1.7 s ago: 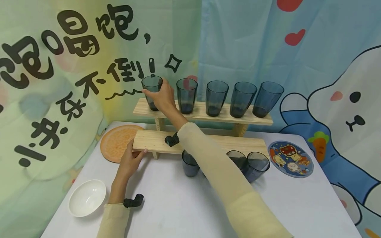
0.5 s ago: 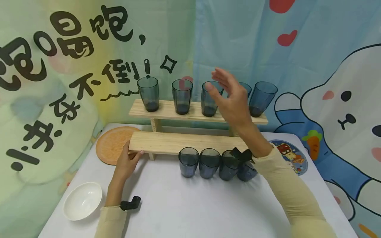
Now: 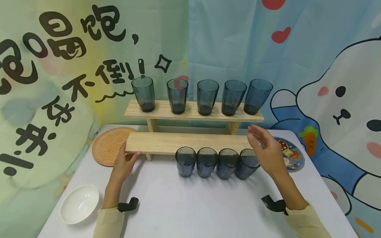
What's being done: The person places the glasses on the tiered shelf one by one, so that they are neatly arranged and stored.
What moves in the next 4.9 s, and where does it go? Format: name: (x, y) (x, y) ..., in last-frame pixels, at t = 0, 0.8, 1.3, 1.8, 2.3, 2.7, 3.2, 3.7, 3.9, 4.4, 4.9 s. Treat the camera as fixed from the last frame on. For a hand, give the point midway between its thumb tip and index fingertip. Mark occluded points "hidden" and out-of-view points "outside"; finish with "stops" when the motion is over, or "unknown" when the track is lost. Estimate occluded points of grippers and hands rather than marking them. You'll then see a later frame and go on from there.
blue-grey drinking glass: (247, 164) (247, 164) (249, 164) (250, 167) (257, 166) (266, 149) (262, 139) (257, 135) stops
right hand: (253, 130) (254, 156) (251, 159) (252, 161) (262, 158) (270, 143) (268, 132) (263, 128) (263, 127) (265, 127) (254, 145)

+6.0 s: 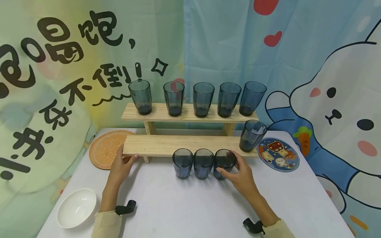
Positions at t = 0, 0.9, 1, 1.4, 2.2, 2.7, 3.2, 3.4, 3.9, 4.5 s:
blue-grey drinking glass: (224, 164) (226, 162) (228, 160) (230, 147) (222, 136) stops
right hand: (228, 158) (230, 155) (232, 153) (234, 140) (226, 127) (226, 127) (225, 127) (227, 127) (228, 137) (207, 155)

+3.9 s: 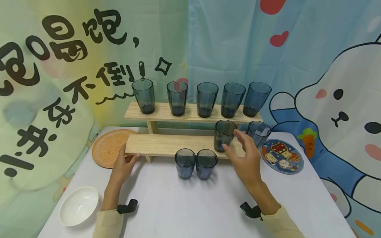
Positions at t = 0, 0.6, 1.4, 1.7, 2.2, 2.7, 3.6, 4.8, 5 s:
blue-grey drinking glass: (206, 164) (206, 164) (206, 164) (206, 164) (207, 162) (207, 148) (189, 132) stops
right hand: (231, 138) (210, 156) (209, 158) (209, 158) (211, 155) (211, 141) (193, 123) stops

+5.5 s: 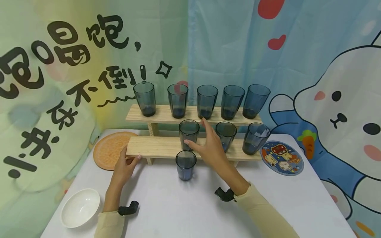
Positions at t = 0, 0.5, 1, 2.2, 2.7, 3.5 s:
blue-grey drinking glass: (186, 165) (186, 165) (186, 165) (179, 172) (169, 162) (152, 135)
right hand: (199, 128) (197, 151) (191, 157) (183, 166) (174, 156) (157, 128)

